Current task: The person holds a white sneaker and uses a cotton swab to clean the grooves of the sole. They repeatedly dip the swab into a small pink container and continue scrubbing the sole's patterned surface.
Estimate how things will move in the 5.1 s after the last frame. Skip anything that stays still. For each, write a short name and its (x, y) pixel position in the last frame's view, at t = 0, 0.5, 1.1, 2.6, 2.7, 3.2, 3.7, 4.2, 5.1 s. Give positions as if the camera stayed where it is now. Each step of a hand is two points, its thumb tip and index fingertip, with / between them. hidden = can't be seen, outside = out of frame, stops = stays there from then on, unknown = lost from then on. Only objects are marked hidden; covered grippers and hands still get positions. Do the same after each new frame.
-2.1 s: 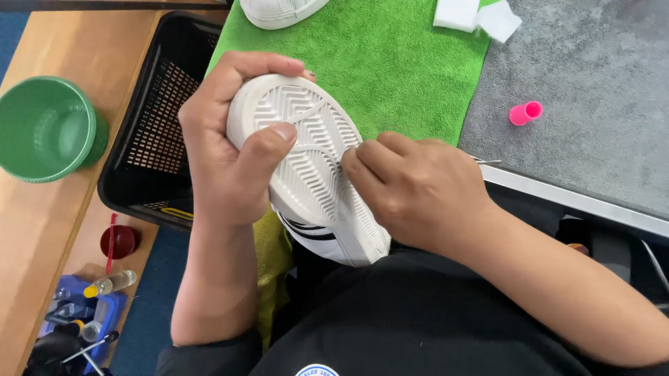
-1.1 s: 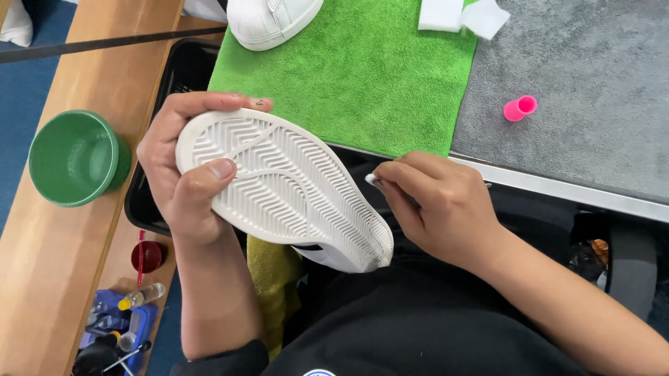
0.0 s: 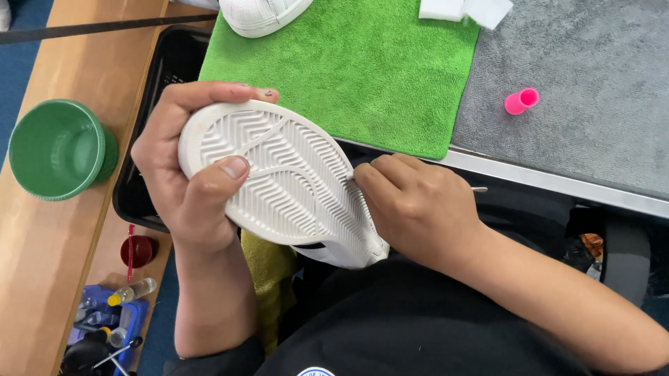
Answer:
left hand: (239, 167)/(244, 102) (245, 176)/(252, 107) (240, 186)/(243, 114) (236, 185)/(239, 111) (239, 183)/(240, 110) (256, 179)/(258, 114) (260, 172)/(261, 107) (261, 174)/(262, 106) (247, 173)/(252, 105)
right hand: (382, 177)/(374, 191) (362, 183)/(362, 186) (375, 183)/(372, 186) (376, 188)/(380, 197) (375, 192)/(381, 197) (375, 192)/(377, 196) (377, 189)/(385, 198) (372, 187)/(382, 199) (371, 197)/(372, 210)

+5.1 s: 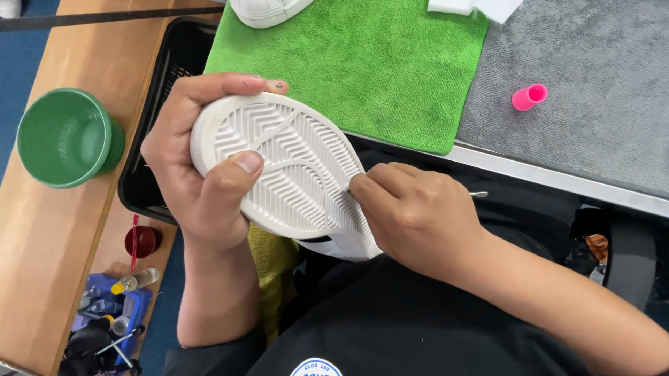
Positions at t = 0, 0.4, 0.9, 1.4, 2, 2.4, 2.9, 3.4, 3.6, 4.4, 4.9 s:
white sneaker with black stripes: (287, 173) (293, 175) (290, 177) (280, 178) (278, 178) (279, 178) (279, 176) (274, 179) (277, 179) (285, 179) (286, 178)
thin cotton swab: (418, 191) (418, 196) (412, 200) (405, 205) (389, 220) (392, 200) (379, 199) (392, 188) (390, 197) (400, 195) (411, 200)
small white cleaning pad: hidden hidden (380, 184) (338, 215) hidden hidden hidden (320, 193) (338, 193) (395, 190) (422, 189)
left hand: (252, 159)/(259, 91) (266, 153)/(273, 87) (238, 156)/(249, 88) (238, 158)/(249, 88) (246, 159)/(259, 94) (251, 152)/(263, 85) (252, 150)/(270, 86) (245, 156)/(257, 88) (253, 154)/(266, 89) (264, 151)/(275, 85) (214, 145)/(231, 78)
right hand: (375, 190)/(375, 203) (373, 191)/(376, 203) (393, 184)/(384, 181) (344, 219)/(348, 211) (318, 230)/(325, 222) (327, 198)/(326, 212) (297, 220)/(319, 216) (331, 194)/(332, 194) (323, 200)/(328, 203) (335, 194)/(342, 198) (431, 188)/(411, 172)

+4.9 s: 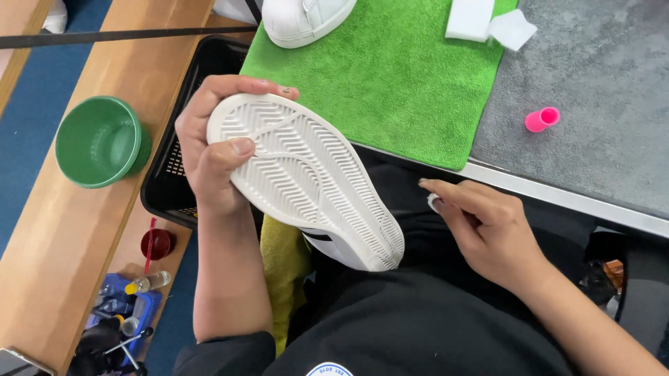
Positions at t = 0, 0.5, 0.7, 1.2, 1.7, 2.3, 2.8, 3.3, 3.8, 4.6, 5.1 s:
white sneaker with black stripes: (308, 183) (309, 179) (309, 177) (310, 167) (276, 191) (277, 186) (275, 183) (276, 187) (273, 191) (272, 194) (282, 189)
thin cotton swab: (423, 209) (432, 215) (435, 216) (415, 226) hidden hidden hidden hidden hidden hidden hidden
small white cleaning pad: (434, 202) (420, 212) (374, 213) (402, 237) (436, 265) (460, 277) (445, 244) (460, 231) (453, 237) (526, 239) (466, 251)
left hand: (247, 149)/(265, 92) (241, 145)/(255, 93) (247, 150)/(261, 91) (272, 146)/(286, 90) (197, 158)/(211, 106) (196, 150)/(211, 102) (193, 147)/(212, 101) (196, 149)/(214, 103) (194, 150)/(211, 105) (195, 156)/(213, 105) (209, 144)/(229, 93)
right hand: (442, 201)/(423, 184) (423, 214)/(414, 198) (381, 222)/(375, 203) (357, 222)/(356, 215) (447, 269)/(439, 259) (463, 289)/(422, 272) (435, 254)/(419, 215) (466, 232)/(442, 226) (459, 238)/(446, 228) (525, 243)/(519, 257) (467, 253)/(439, 238)

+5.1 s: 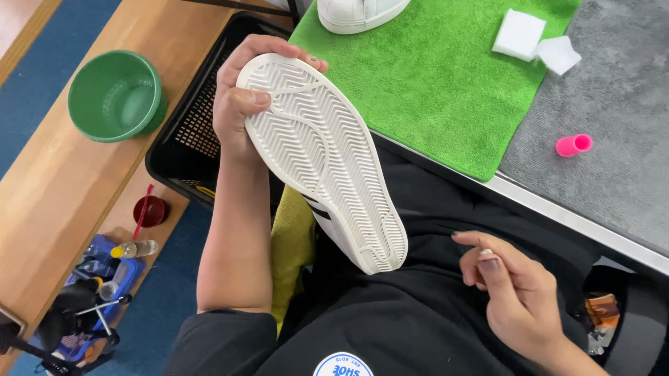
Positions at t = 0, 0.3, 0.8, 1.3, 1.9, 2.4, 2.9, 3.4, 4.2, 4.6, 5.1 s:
white sneaker with black stripes: (324, 162) (336, 156) (337, 162) (357, 172) (353, 167) (350, 164) (344, 167) (329, 164) (334, 167) (379, 147) (369, 133)
thin cotton swab: hidden (483, 217) (468, 206) (470, 207) (470, 207) (459, 220) (470, 216) (480, 211) (495, 209) hidden hidden
small white cleaning pad: (486, 254) (457, 229) (408, 188) (411, 188) hidden hidden (407, 222) (425, 197) (456, 189) (489, 207) (510, 212)
left hand: (265, 104)/(292, 57) (294, 101)/(324, 49) (315, 127)/(333, 68) (359, 143)/(368, 87) (357, 141)/(372, 84) (360, 137)/(373, 79) (351, 139)/(364, 83) (323, 132)/(337, 73) (342, 141)/(349, 84) (422, 41)/(430, 25) (419, 102)/(397, 65)
right hand: (488, 256)/(459, 239) (433, 200)/(432, 194) (419, 194)/(415, 190) (421, 192)/(428, 201) (430, 200)/(422, 203) (418, 217)/(410, 219) (416, 226)/(408, 222) (434, 199)/(431, 196) (469, 191)/(461, 189) (486, 213)/(484, 200) (511, 223)/(524, 193)

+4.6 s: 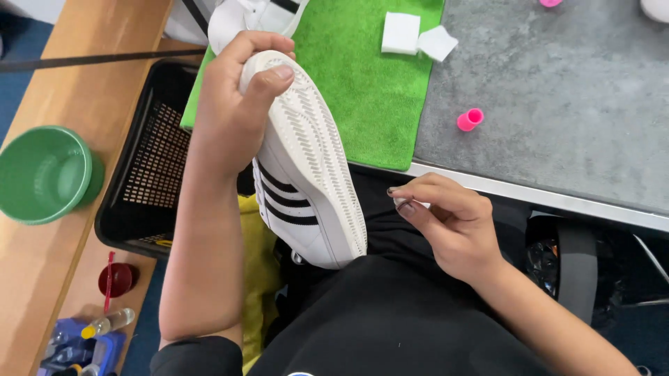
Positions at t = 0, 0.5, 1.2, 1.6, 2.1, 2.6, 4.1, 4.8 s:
white sneaker with black stripes: (301, 167) (286, 157) stops
thin cotton swab: hidden hidden hidden hidden hidden hidden (493, 113) (468, 145)
small white cleaning pad: (401, 201) (420, 200) (411, 200) (408, 200) (435, 148) (412, 144) (410, 147) (444, 161)
small pink cap container: (469, 119) (469, 119) (469, 119) (469, 119) (467, 120) (444, 121) (471, 111) (476, 110)
left hand: (282, 73)/(293, 55) (285, 131)/(259, 102) (400, 203)/(405, 187) (397, 202)/(393, 199) (428, 145)/(420, 137) (387, 139)/(392, 121) (380, 158)/(386, 145) (428, 151)/(428, 142)
right hand: (401, 206)/(395, 195) (424, 209)/(425, 180) (412, 206)/(417, 173) (407, 205)/(402, 191) (468, 127)/(484, 104) (449, 133)/(442, 112) (472, 123)/(473, 105) (467, 145)/(456, 139)

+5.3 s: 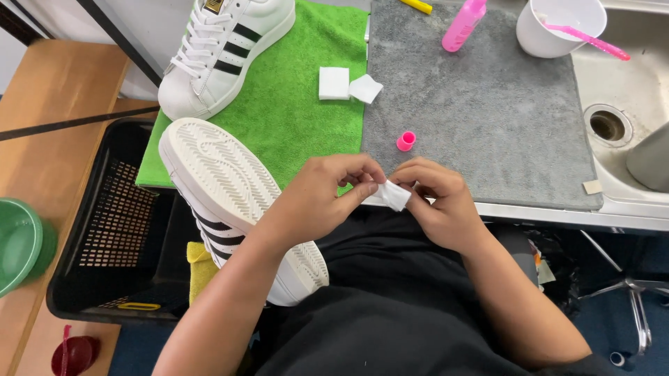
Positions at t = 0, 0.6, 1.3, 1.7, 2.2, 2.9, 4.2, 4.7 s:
white sneaker with black stripes: (232, 205) (232, 205) (232, 205) (232, 205) (232, 205) (235, 222) (219, 231) (217, 236)
thin cotton swab: (410, 187) hidden hidden hidden hidden (357, 217) (340, 220) hidden
small white cleaning pad: (393, 195) (397, 197) (380, 196) (383, 188) (404, 181) (317, 220) hidden (294, 221)
left hand: (378, 187)/(382, 183) (382, 194)/(387, 184) (379, 187)/(386, 178) (376, 200)/(387, 172) (367, 212)/(383, 188) (183, 161)/(163, 109) (178, 196)/(149, 161) (169, 206)/(138, 166)
right hand: (401, 186)/(387, 186) (398, 194)/(390, 191) (382, 188)/(394, 202) (383, 182)/(382, 163) (405, 174)/(398, 177) (323, 226)/(305, 209) (311, 230)/(307, 236) (305, 214)/(299, 218)

